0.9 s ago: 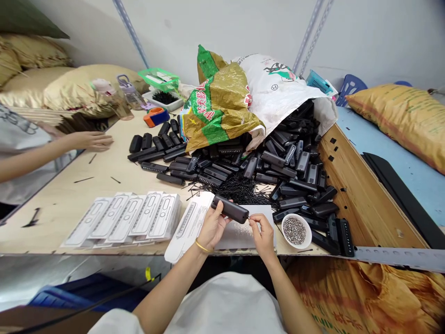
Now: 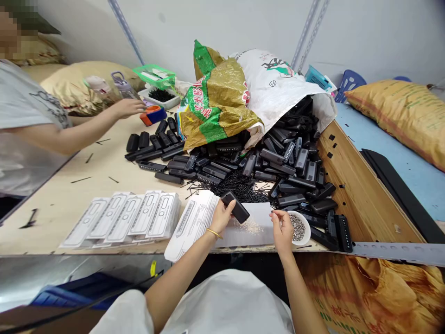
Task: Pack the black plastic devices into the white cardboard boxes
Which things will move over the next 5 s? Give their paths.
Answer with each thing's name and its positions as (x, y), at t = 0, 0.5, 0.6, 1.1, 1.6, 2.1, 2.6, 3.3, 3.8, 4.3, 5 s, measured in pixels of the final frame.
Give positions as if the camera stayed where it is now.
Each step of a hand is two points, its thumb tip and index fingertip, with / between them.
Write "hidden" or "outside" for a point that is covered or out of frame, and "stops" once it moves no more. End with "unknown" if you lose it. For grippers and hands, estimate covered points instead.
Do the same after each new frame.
white cardboard box: (186, 224) (186, 224) (186, 224) (197, 217) (198, 220) (198, 219) (216, 231) (227, 244) (239, 223) (212, 203) (239, 211)
left hand: (237, 201)/(232, 199) (237, 210)/(231, 201) (224, 216)/(219, 204) (210, 226)/(203, 208) (205, 221)/(191, 212) (204, 218)/(192, 201) (222, 209)/(226, 197) (238, 219)/(219, 196) (239, 222)/(234, 197) (222, 207)/(214, 197) (249, 220)/(237, 197)
right hand: (274, 215)/(273, 213) (254, 208)/(251, 209) (234, 209)/(232, 213) (212, 212)/(210, 202) (212, 210)/(211, 197) (213, 200)/(217, 198) (233, 193)/(233, 193) (233, 199)/(236, 204) (249, 201)/(247, 203) (240, 216)/(230, 209) (253, 195)/(251, 196)

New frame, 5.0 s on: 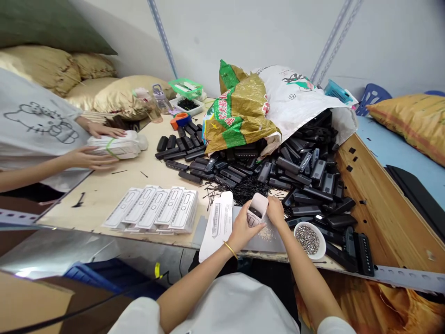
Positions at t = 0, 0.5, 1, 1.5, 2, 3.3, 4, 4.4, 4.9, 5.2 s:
black plastic device: hidden hidden hidden hidden hidden hidden (263, 165) (265, 167) (248, 194) (255, 208)
left hand: (264, 223)/(253, 200) (262, 221)/(250, 198) (262, 221)/(252, 197) (263, 223)/(256, 200) (263, 224)/(256, 202) (231, 187)/(232, 180) (268, 178)/(262, 170) (262, 178)/(261, 174) (251, 206)/(249, 192) (252, 217)/(253, 205)
right hand: (268, 201)/(265, 202) (269, 203)/(267, 205) (278, 195)/(277, 188) (269, 213)/(261, 204) (258, 214)/(255, 214) (300, 227)/(302, 224) (304, 228)/(302, 232) (308, 228)/(307, 228) (278, 210)/(278, 207) (275, 215)/(274, 214)

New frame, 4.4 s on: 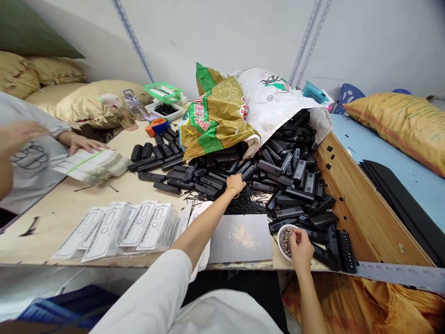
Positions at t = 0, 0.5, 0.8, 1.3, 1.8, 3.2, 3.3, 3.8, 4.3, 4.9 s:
black plastic device: (247, 172) (225, 204) (232, 219) (229, 222) (228, 222) (248, 220) stops
white cardboard box: hidden (192, 237) (192, 237) (192, 237) (192, 237) (184, 241) (187, 240) (193, 236) (196, 240) (204, 263)
thin black pin tool: hidden hidden (253, 225) (247, 231) (246, 232) hidden hidden hidden hidden hidden
left hand: (244, 183)/(243, 179) (228, 217)/(228, 201) (230, 229)/(231, 214) (224, 211)/(226, 212) (226, 212)/(225, 212) (187, 238)/(187, 228) (190, 241)/(191, 231) (201, 245)/(197, 225) (203, 245)/(195, 220) (219, 235)/(214, 211)
right hand: (291, 231)/(291, 232) (257, 218)/(258, 214) (254, 224)/(254, 222) (249, 233)/(247, 233) (249, 233)/(246, 235) (192, 200)/(195, 198) (187, 206)/(192, 199) (206, 206)/(205, 202) (209, 215)/(209, 213) (224, 220)/(223, 214)

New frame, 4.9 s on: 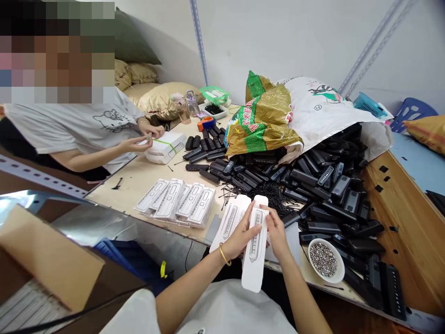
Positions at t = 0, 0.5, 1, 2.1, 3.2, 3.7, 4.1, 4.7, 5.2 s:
black plastic device: (290, 219) (290, 219) (290, 219) (301, 217) (275, 220) (276, 218) hidden hidden hidden
white cardboard box: (255, 243) (249, 256) (249, 260) (278, 235) (277, 220) (280, 217) (272, 218) (271, 223) (169, 198)
left hand: (262, 225)/(253, 204) (259, 222)/(245, 212) (259, 224)/(250, 208) (282, 240)/(279, 220) (279, 228)/(271, 204) (280, 226)/(271, 203) (277, 231)/(271, 213) (276, 231)/(270, 214) (196, 198)/(174, 183)
right hand: (265, 213)/(263, 208) (262, 213)/(258, 218) (263, 220)/(257, 221) (316, 218)/(323, 206) (287, 213)/(285, 214) (286, 216)/(283, 215) (274, 217)/(271, 218) (276, 235)/(275, 219) (290, 230)/(289, 225)

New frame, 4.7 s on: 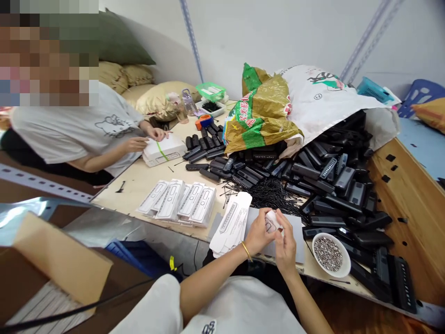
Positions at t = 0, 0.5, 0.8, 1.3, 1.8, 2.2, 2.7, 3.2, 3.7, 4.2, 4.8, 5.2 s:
white cardboard box: (272, 221) (170, 199) (160, 192) hidden hidden hidden hidden hidden hidden hidden hidden hidden
black plastic device: hidden hidden hidden hidden (247, 182) (266, 192) (274, 214) (280, 215) (291, 217) (278, 223) stops
white cardboard box: (227, 222) (227, 222) (227, 222) (227, 222) (227, 222) (227, 222) (227, 222) (227, 222) (227, 222) (235, 219) (239, 243) (254, 240)
thin black pin tool: hidden (291, 221) (302, 225) (303, 225) (304, 225) (305, 225) (281, 224) (280, 230) (308, 233) hidden hidden hidden
left hand: (278, 228)/(271, 210) (196, 198)/(173, 184) (173, 191)/(151, 176) (190, 177)/(179, 166) (244, 183)/(249, 181) (258, 189)/(259, 183) (260, 208)/(261, 209) (264, 211)/(263, 210) (282, 225)/(279, 215) (253, 223)/(246, 205) (252, 229)/(258, 227) (262, 224)/(260, 206)
right hand: (278, 232)/(276, 216) (293, 226)/(291, 221) (308, 227)/(306, 223) (319, 238)/(320, 239) (320, 238)/(320, 244) (307, 228)/(307, 228) (282, 226)/(279, 226) (280, 230)/(279, 231) (312, 236)/(309, 236) (258, 217)/(255, 216) (256, 208)/(261, 213) (268, 211)/(267, 209)

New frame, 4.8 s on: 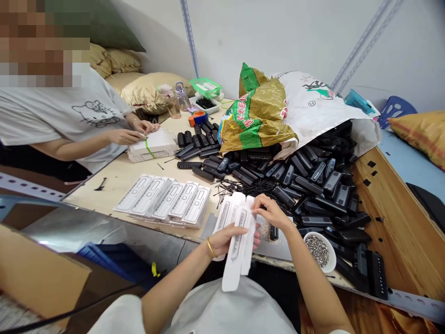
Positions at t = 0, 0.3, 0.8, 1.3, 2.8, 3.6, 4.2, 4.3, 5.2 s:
black plastic device: (273, 231) (273, 231) (273, 231) (273, 231) (275, 218) hidden hidden hidden hidden
white cardboard box: (238, 243) (255, 240) (264, 255) (264, 259) (278, 217) (278, 218) (273, 218) (256, 204) hidden
left hand: (249, 229)/(254, 226) (259, 223)/(256, 206) (268, 227)/(250, 212) (265, 224)/(256, 207) (271, 228)/(266, 207) (275, 229)/(271, 207) (276, 227)/(272, 210) (257, 210)/(250, 196) (284, 191)/(289, 194)
right hand: (252, 208)/(257, 213) (264, 211)/(263, 209) (270, 215)/(268, 219) (272, 224)/(269, 221) (288, 206)/(285, 208) (273, 212)/(269, 212) (273, 227)/(271, 214) (284, 224)/(279, 215) (314, 241)/(310, 242)

